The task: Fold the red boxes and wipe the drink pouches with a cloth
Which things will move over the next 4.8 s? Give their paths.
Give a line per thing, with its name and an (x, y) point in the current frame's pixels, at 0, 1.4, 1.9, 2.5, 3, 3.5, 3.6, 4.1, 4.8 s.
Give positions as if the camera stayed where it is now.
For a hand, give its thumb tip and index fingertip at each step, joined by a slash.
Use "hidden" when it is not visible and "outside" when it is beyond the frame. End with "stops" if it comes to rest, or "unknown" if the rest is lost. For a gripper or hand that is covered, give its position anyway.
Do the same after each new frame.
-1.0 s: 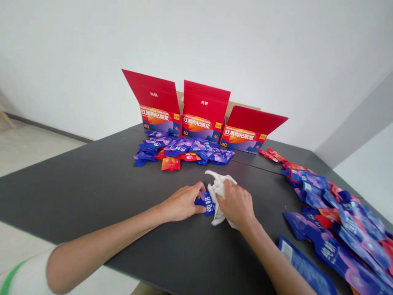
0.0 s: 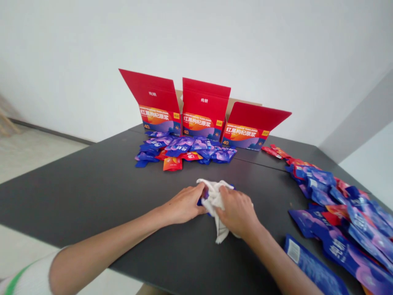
white cloth: (215, 203) (226, 192) (213, 205) (247, 188) (245, 193) (238, 196) (234, 197) (238, 212) (235, 201)
blue drink pouch: (203, 198) (216, 199) (223, 192) (223, 188) (161, 128) (162, 130) (162, 130) hidden hidden
blue drink pouch: hidden hidden hidden hidden hidden hidden hidden (337, 212) (286, 181)
left hand: (211, 209)/(211, 195) (212, 208)/(211, 193) (213, 208)/(212, 193) (211, 192)/(210, 184) (160, 126)/(156, 122) (209, 156)/(212, 146) (251, 166)/(257, 155) (332, 246)/(346, 216) (276, 181)/(277, 180)
right hand: (224, 200)/(226, 193) (226, 195)/(229, 189) (221, 201)/(223, 192) (248, 183)/(252, 183) (245, 186)/(246, 183) (238, 194)/(241, 187) (236, 196)/(239, 190) (235, 192)/(235, 182) (235, 199)/(238, 187)

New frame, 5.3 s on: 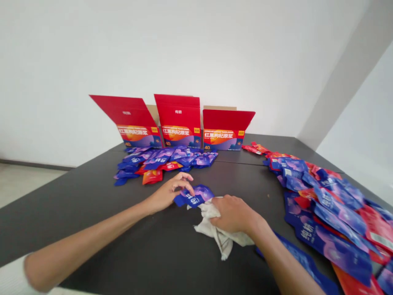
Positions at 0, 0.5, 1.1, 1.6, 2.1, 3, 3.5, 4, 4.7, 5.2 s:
white cloth: (217, 227) (226, 223) (202, 206) (210, 194) (201, 206) (200, 208) (213, 197) (230, 185) (199, 216) (206, 222)
blue drink pouch: (196, 196) (195, 203) (193, 209) (201, 206) (214, 189) (210, 190) (200, 204) (191, 195) (191, 225) (196, 226)
left hand: (190, 192)/(192, 198) (191, 222)/(195, 198) (194, 218)/(197, 212) (193, 218)/(198, 218) (195, 217)/(197, 218) (191, 217)/(193, 219) (189, 215)/(193, 217) (181, 197)/(182, 207) (187, 213)/(183, 216) (187, 216)/(184, 218)
right hand: (213, 220)/(213, 210) (220, 213)/(219, 211) (206, 200)/(210, 195) (209, 196)/(214, 190) (206, 198)/(210, 191) (207, 201)/(210, 195) (210, 202)/(214, 196) (228, 179)/(233, 180) (202, 212)/(208, 203) (206, 218)/(210, 211)

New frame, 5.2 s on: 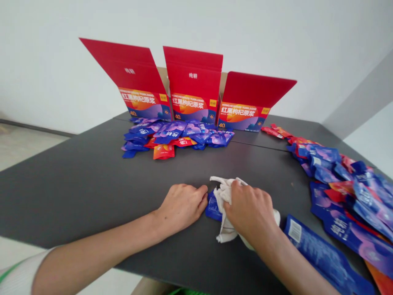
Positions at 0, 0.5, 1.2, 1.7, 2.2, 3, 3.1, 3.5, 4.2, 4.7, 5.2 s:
white cloth: (227, 205) (219, 216) (228, 210) (230, 202) (237, 187) (231, 195) (216, 206) (215, 209) (226, 200) (212, 213) (249, 183)
blue drink pouch: (214, 207) (207, 212) (216, 209) (214, 207) (212, 197) (215, 198) (245, 193) (248, 194) (214, 204) (248, 196) (186, 129)
left hand: (205, 197)/(201, 198) (204, 197)/(200, 198) (204, 196)/(200, 200) (202, 193)/(196, 197) (199, 184)/(191, 193) (206, 193)/(197, 202) (204, 194)/(196, 203) (204, 198)/(197, 206) (205, 199)/(199, 205) (204, 199)/(198, 205) (185, 118)/(178, 131)
right hand: (227, 202)/(231, 194) (226, 205)/(228, 196) (229, 203)/(231, 195) (231, 201)/(234, 193) (240, 186)/(244, 181) (228, 194)/(233, 188) (223, 199)/(227, 189) (223, 200)/(225, 189) (225, 198)/(228, 190) (223, 203)/(224, 192) (256, 175)/(259, 175)

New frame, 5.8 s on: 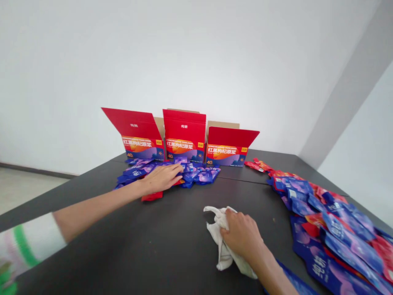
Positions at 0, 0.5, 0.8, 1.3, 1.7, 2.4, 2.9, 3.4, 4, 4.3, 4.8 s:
white cloth: (222, 235) (220, 247) (223, 252) (223, 252) (220, 239) (234, 230) (233, 229) (198, 240) (202, 228) (205, 225) (199, 235)
red drink pouch: hidden (317, 216) (312, 217) (322, 210) (265, 193) (182, 251) (182, 244) (179, 252) (186, 244) (189, 242) (184, 248)
left hand: (184, 177)/(186, 175) (295, 233)/(303, 207) (311, 231)/(312, 212) (321, 216)/(316, 213) (262, 174)/(257, 182) (181, 279)/(198, 244) (180, 251)/(178, 228) (187, 251)/(188, 237) (192, 248)/(189, 234) stops
right hand: (226, 227)/(227, 219) (215, 229)/(216, 211) (215, 227)/(208, 205) (215, 231)/(212, 213) (219, 231)/(220, 219) (233, 220)/(235, 217) (229, 219)/(232, 215) (199, 232)/(204, 223) (199, 231)/(203, 223) (202, 229)/(206, 220) (196, 229)/(201, 220)

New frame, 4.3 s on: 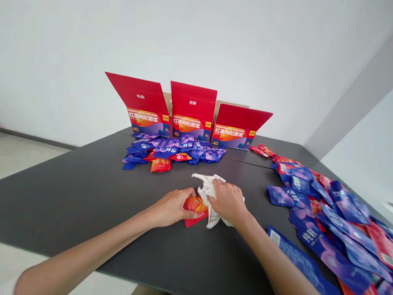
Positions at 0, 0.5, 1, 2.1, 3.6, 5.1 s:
white cloth: (210, 197) (204, 204) (198, 215) (230, 190) (208, 204) (207, 202)
red drink pouch: (196, 209) (191, 213) (188, 217) (193, 186) (193, 207) (194, 207)
left hand: (197, 216)/(195, 203) (196, 215)/(197, 202) (198, 218)/(195, 205) (189, 180)/(189, 174) (197, 221)/(200, 200) (201, 221)/(201, 199)
right hand: (207, 200)/(211, 193) (202, 199)/(206, 193) (206, 205)/(208, 197) (230, 181)/(231, 180) (205, 205)/(209, 198) (207, 202)/(212, 191)

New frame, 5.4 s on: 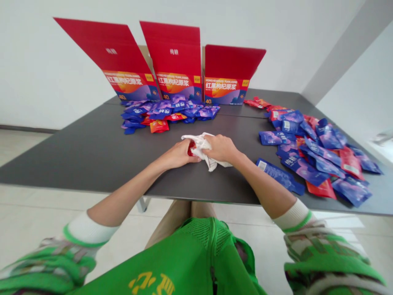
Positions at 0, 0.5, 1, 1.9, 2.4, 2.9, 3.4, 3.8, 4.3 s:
white cloth: (203, 149) (203, 149) (210, 140) (209, 140) (214, 141) (200, 153) (207, 145) (200, 152) (230, 135)
red drink pouch: (192, 149) (191, 150) (199, 149) (197, 148) (200, 149) (206, 138) (196, 151) (202, 141) (167, 126)
left hand: (202, 161)/(199, 146) (201, 160)/(199, 146) (201, 160)/(199, 145) (200, 160)/(197, 146) (196, 157)/(198, 147) (196, 157)/(196, 148) (197, 157)/(197, 148) (196, 157)/(197, 149) (154, 119)/(156, 113)
right hand: (205, 149)/(208, 141) (206, 147)/(209, 141) (206, 145)/(210, 140) (205, 145)/(209, 140) (212, 141)/(216, 137) (204, 149)/(206, 143) (206, 145)/(209, 140) (205, 147)/(207, 142) (227, 130)/(232, 130)

